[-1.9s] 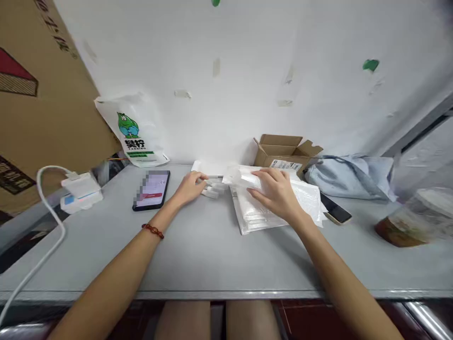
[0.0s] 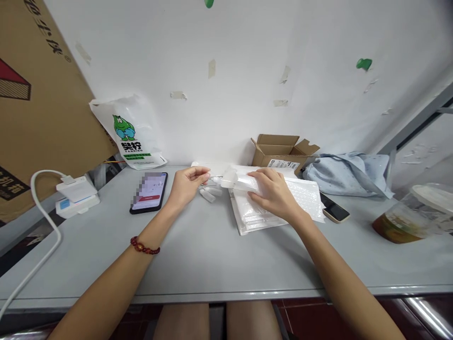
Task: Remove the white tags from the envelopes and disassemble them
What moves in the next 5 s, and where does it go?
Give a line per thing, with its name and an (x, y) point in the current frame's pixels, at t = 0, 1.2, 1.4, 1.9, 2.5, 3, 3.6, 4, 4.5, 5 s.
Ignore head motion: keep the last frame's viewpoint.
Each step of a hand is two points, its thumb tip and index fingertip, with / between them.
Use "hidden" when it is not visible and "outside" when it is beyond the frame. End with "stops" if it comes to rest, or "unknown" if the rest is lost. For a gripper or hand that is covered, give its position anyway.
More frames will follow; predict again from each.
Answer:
white bubble envelope: (274, 191) (268, 189) (261, 192) (256, 187) (262, 183) (264, 171) (259, 175) (261, 181) (264, 176) (264, 170)
left hand: (213, 175)/(211, 172) (222, 182)/(220, 177) (231, 196)/(226, 196) (229, 187)/(228, 189) (228, 186)/(230, 180) (232, 183)/(231, 187) (232, 183)/(228, 176) (234, 186)/(232, 182) (229, 186)/(228, 183) (187, 173)/(192, 172)
right hand: (252, 192)/(247, 177) (249, 193)/(244, 177) (244, 199)/(236, 185) (246, 197)/(229, 183) (254, 185)/(241, 183) (261, 176)/(255, 167) (249, 183)/(254, 173) (249, 185)/(253, 172) (271, 181)/(263, 177) (274, 178)/(263, 173)

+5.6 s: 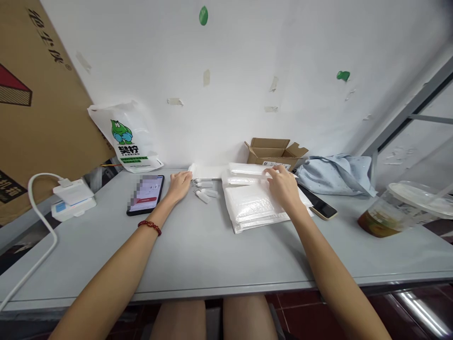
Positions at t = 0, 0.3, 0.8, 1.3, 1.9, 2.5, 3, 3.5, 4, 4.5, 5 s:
white bubble envelope: (256, 174) (255, 174) (255, 174) (255, 171) (279, 173) stops
white bubble envelope: (214, 172) (214, 171) (201, 164) (206, 167) (193, 146) (252, 179) (255, 187) (257, 183) stops
small clear plastic vial: (202, 196) (202, 196) (202, 196) (202, 196) (202, 196) (202, 196) (202, 196) (202, 196) (204, 196) (195, 176) (215, 178)
left hand: (191, 174)/(196, 177) (192, 173)/(196, 181) (177, 167)/(171, 165) (186, 173)/(185, 174) (165, 166)/(163, 163) (216, 186)/(216, 187) (219, 183)/(215, 192) (206, 173)/(205, 182) (196, 195)/(199, 193) (192, 174)/(191, 171) (209, 174)/(213, 176)
right hand: (273, 178)/(264, 173) (271, 179)/(263, 174) (271, 177)/(265, 178) (275, 179)/(266, 181) (270, 177)/(261, 170) (238, 198)/(240, 165) (237, 201)/(236, 173) (244, 187)/(241, 174) (245, 190)/(243, 176) (245, 195)/(242, 177) (245, 191)/(242, 176)

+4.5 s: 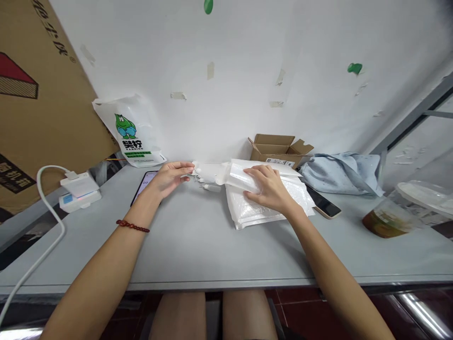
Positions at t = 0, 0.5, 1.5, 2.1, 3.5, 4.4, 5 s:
white bubble envelope: (263, 182) (262, 180) (263, 181) (260, 186) (265, 179) (251, 187) (269, 184)
small clear plastic vial: (197, 171) (217, 173) hidden hidden hidden hidden hidden
small clear plastic vial: (212, 188) (212, 188) (205, 172) hidden hidden hidden hidden
left hand: (194, 169)/(193, 166) (211, 169)/(216, 171) (199, 167)/(201, 169) (218, 178)/(218, 177) (198, 171)/(199, 175) (217, 174)/(217, 185) (226, 187)/(236, 179)
right hand: (246, 191)/(244, 173) (248, 187)/(245, 172) (247, 188)/(245, 173) (243, 188)/(242, 175) (249, 182)/(250, 167) (245, 190)/(228, 181) (249, 184)/(238, 181)

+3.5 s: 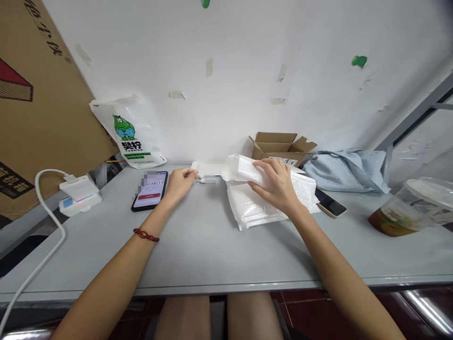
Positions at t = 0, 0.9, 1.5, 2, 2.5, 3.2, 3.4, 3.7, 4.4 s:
white bubble envelope: (268, 178) (254, 188) (273, 183) (281, 175) (270, 180) stops
white bubble envelope: (212, 169) (212, 169) (212, 169) (212, 169) (212, 169) (206, 153) (193, 141) (182, 131) (233, 170)
left hand: (199, 171)/(200, 175) (219, 174)/(218, 185) (228, 187)/(238, 179) (233, 181)/(232, 189) (191, 169)/(194, 165) (187, 156)/(185, 152) (169, 148)/(162, 142) (148, 149)/(136, 146) (204, 171)/(199, 169)
right hand: (251, 182)/(252, 167) (248, 191)/(230, 181) (252, 184)/(240, 181) (264, 168)/(260, 161) (252, 182)/(250, 179) (255, 176)/(250, 171) (254, 177)/(250, 171) (249, 178)/(246, 166) (223, 223)/(209, 217)

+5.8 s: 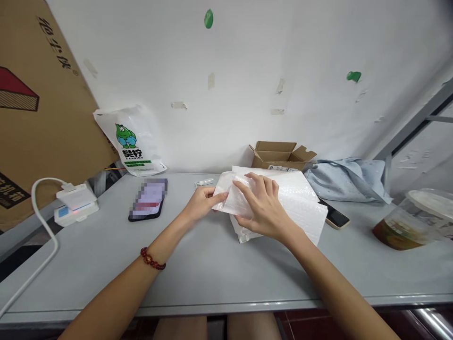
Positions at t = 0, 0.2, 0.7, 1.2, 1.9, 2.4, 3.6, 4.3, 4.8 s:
white bubble envelope: (269, 204) (269, 204) (259, 193) (261, 190) (261, 190) (262, 193) (263, 194) (260, 196) (260, 191)
small clear plastic vial: hidden hidden hidden (204, 192) (207, 177) hidden hidden hidden hidden
small clear plastic vial: (205, 182) (205, 182) (205, 182) (205, 182) (205, 182) (205, 182) (216, 181) hidden hidden
left hand: (230, 194)/(226, 203) (226, 191)/(221, 202) (201, 181)/(205, 186) (196, 192)/(199, 196) (200, 176)/(206, 178) (192, 181)/(199, 178) (209, 178)/(207, 179) (218, 185)/(218, 192) (210, 179)/(213, 180)
right hand: (237, 214)/(235, 185) (241, 209)/(235, 182) (246, 200)/(242, 181) (251, 193)/(249, 178) (247, 197)/(244, 181) (251, 193)/(250, 179) (246, 199)/(244, 185) (244, 201)/(241, 189) (247, 199)/(244, 185)

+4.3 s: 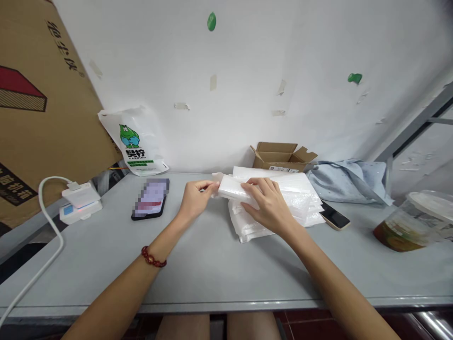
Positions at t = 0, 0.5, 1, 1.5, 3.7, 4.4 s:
white bubble envelope: (262, 195) (262, 191) (271, 187) (275, 188) (270, 177) (279, 176)
left hand: (220, 184)/(220, 191) (212, 178)/(215, 179) (224, 190)/(223, 199) (230, 199)/(239, 186) (222, 189)/(222, 192) (268, 180)/(260, 164)
right hand: (246, 201)/(242, 188) (249, 198)/(245, 185) (257, 193)/(242, 188) (253, 195)/(237, 195) (240, 180)/(236, 175) (320, 228)/(319, 227)

